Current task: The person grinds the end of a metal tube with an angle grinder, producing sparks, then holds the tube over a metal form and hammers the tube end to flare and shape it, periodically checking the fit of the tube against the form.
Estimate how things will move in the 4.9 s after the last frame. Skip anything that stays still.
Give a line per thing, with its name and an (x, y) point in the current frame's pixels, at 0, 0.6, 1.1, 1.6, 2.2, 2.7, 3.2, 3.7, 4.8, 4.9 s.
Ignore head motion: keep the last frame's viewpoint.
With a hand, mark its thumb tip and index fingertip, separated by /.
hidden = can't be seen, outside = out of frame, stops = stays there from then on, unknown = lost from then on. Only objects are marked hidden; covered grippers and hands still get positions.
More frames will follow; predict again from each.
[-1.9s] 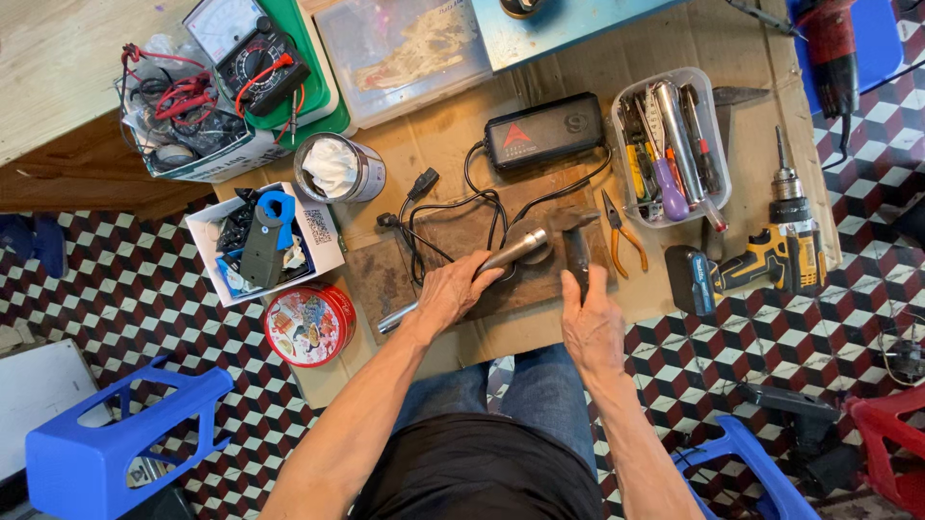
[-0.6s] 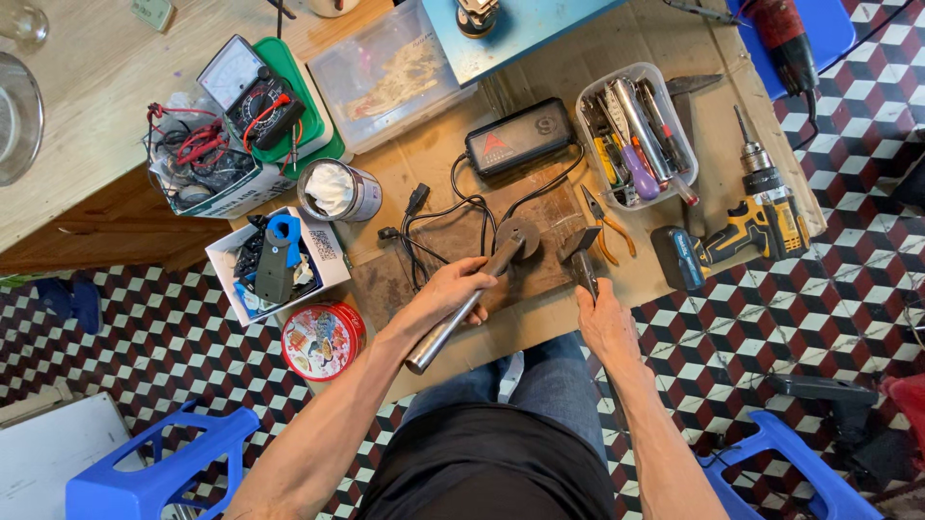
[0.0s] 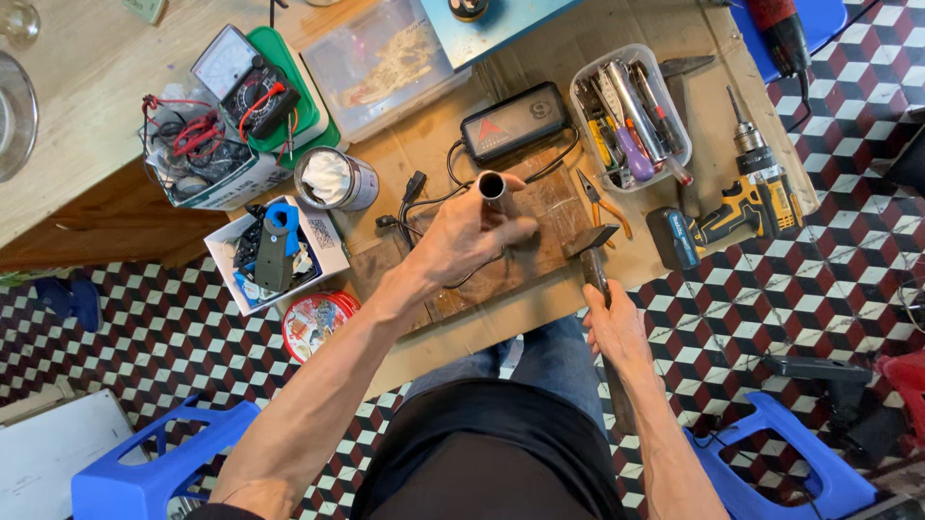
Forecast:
steel tube: (493, 207) (514, 216) (519, 218) (520, 222) (524, 213) (509, 214) (521, 225) (511, 221) (387, 209) (346, 230)
dark wooden-handled hammer: (604, 318) (652, 300) (648, 287) (596, 301) (589, 289) (593, 296) (628, 289) (578, 295) (669, 303) (646, 295)
left hand: (531, 224)/(525, 182) (525, 232)/(508, 218) (527, 233)/(519, 214) (515, 233)/(530, 214) (514, 230)/(529, 201) (517, 229)/(514, 207) (531, 232)/(525, 207) (522, 230)/(520, 201) (366, 205)/(374, 195) (298, 239)/(314, 224)
right hand: (588, 289)/(592, 290) (628, 275)/(642, 253) (614, 284)/(638, 230) (578, 319)/(595, 254) (580, 319)/(597, 249) (583, 323)/(607, 254) (603, 297)/(630, 231) (562, 308)/(567, 243) (646, 310)/(664, 282) (635, 313)/(654, 285)

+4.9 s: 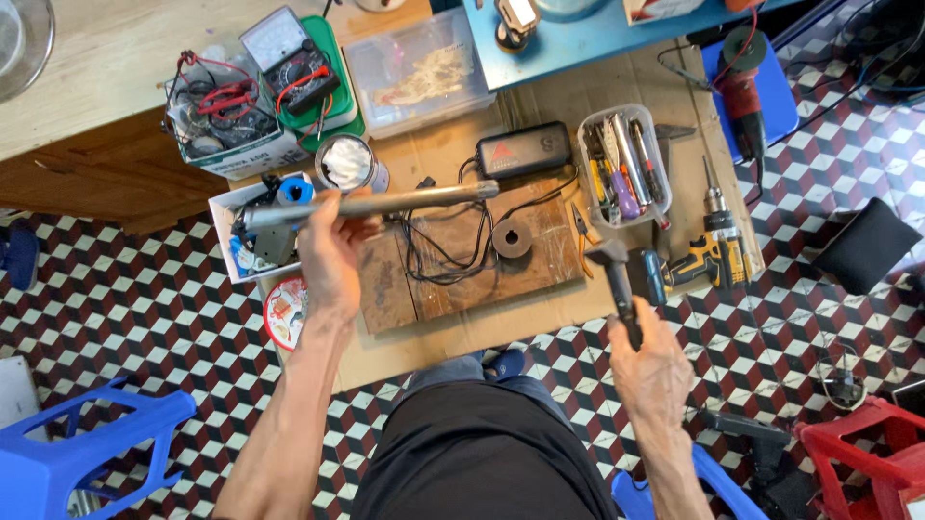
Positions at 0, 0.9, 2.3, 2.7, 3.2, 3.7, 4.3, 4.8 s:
steel tube: (373, 205) (426, 223) (518, 143) (515, 177) (528, 202) (526, 223) (533, 236) (515, 245)
dark wooden-handled hammer: (627, 311) (559, 197) (563, 169) stops
left hand: (329, 203)/(345, 194) (373, 252)/(379, 238) (531, 134)/(507, 117) (517, 203)/(486, 156) (534, 207)/(518, 193) (534, 213)/(522, 207) (537, 218)/(522, 218) (516, 229)/(501, 232)
right hand: (617, 323)/(635, 303) (529, 212)/(529, 201) (511, 150)/(502, 128) (563, 145)/(540, 137) (544, 144)/(523, 140) (520, 148)/(507, 159) (513, 161)/(502, 170) (521, 174)/(519, 161)

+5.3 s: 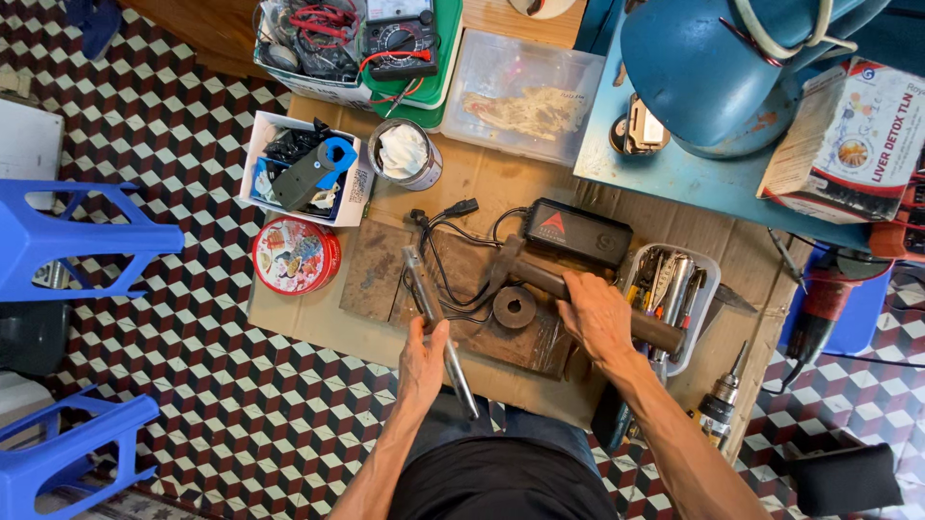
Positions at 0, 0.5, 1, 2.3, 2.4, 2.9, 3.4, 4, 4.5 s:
steel tube: (438, 331) (542, 341) (544, 331) (541, 334) (536, 337) (451, 318) (435, 295) (572, 372) (561, 359)
dark wooden-handled hammer: (585, 300) (700, 302) (737, 303) (710, 296) stops
black battery charger with cord: (578, 234) (578, 234) (578, 234) (578, 234) (578, 234) (576, 233) (569, 192) stops
round metal form with center hole: (513, 308) (513, 308) (513, 308) (513, 308) (513, 308) (513, 308) (513, 308) (506, 294) (540, 303)
left hand: (443, 323)/(439, 324) (549, 339)/(541, 325) (546, 331)/(536, 315) (551, 325)/(535, 301) (542, 331)/(527, 310) (459, 304)/(445, 305) (446, 281)/(436, 285) (510, 325)/(491, 268) (547, 347)/(536, 329)
right hand: (564, 303)/(568, 275) (683, 312)/(708, 301) (717, 290)/(734, 284) (589, 449)/(603, 434) (587, 410)/(595, 395) (560, 247)/(548, 244) (558, 289)/(555, 279) (555, 407)/(572, 393) (547, 389)/(565, 371)

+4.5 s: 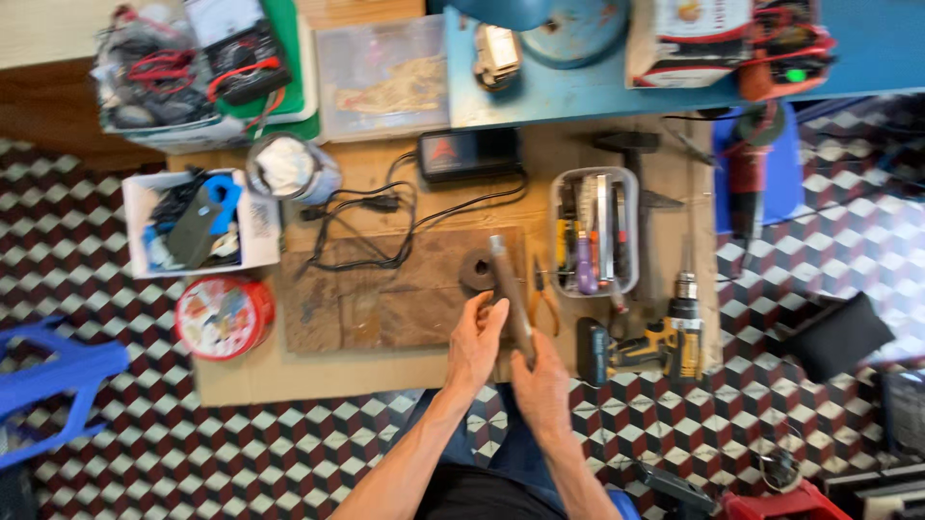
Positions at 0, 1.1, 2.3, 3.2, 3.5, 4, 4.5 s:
steel tube: (517, 315) (492, 340) (511, 313) stops
red and black angle grinder: (749, 170) (755, 176) (859, 418) (725, 433) (670, 404) (584, 328) (621, 314)
left hand: (501, 308)/(488, 297) (487, 319)/(468, 319) (679, 496)/(698, 431) outside/(658, 467) (644, 511)/(605, 424) (577, 424)/(543, 372) (525, 321)/(499, 306)
right hand: (516, 350)/(528, 327) (719, 178)/(752, 174) (834, 384)/(793, 359) (684, 432)/(689, 397) (622, 406)/(655, 377) (556, 319)/(588, 300) (604, 291)/(611, 288)

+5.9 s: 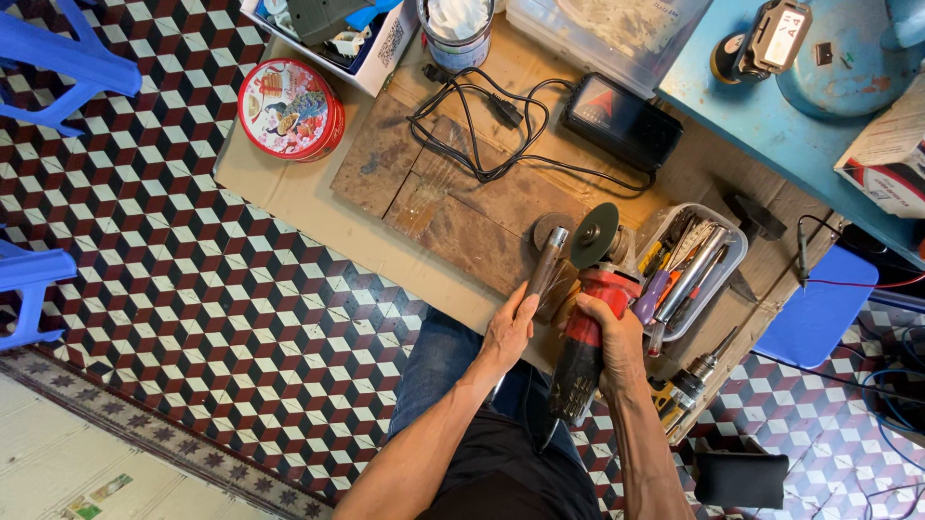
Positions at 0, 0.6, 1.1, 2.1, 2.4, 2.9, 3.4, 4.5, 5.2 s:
red and black angle grinder: (593, 315) (581, 303) (582, 300) (586, 295) (587, 293) (591, 294) (595, 294) (636, 306) (612, 301)
right hand: (585, 297)/(576, 297) (570, 284)/(572, 280) (572, 280)/(573, 274) (574, 277)/(576, 271) (575, 274)/(577, 268) (578, 274)/(583, 268) (579, 275)/(584, 273) (626, 275)/(619, 284) (600, 274)/(592, 289)

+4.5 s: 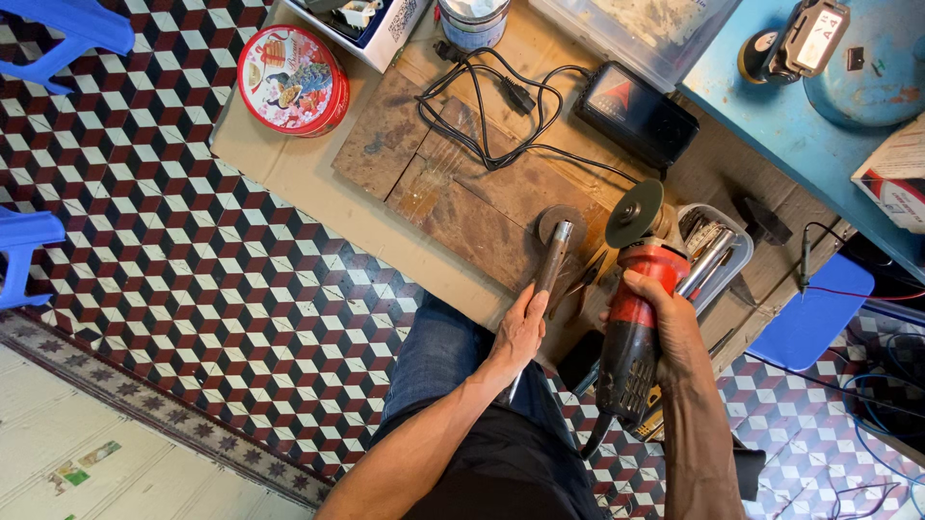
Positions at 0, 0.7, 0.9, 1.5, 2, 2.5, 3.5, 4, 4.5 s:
red and black angle grinder: (639, 306) (615, 299) (614, 298) (612, 300) (611, 299) (610, 298) (609, 296) (654, 303) (627, 313)
right hand: (632, 274)/(623, 282) (605, 272)/(595, 286) (602, 272)/(594, 286) (602, 274)/(593, 288) (602, 275)/(595, 287) (599, 272)/(590, 284) (596, 270)/(594, 285) (652, 270)/(639, 276) (621, 285)/(613, 293)

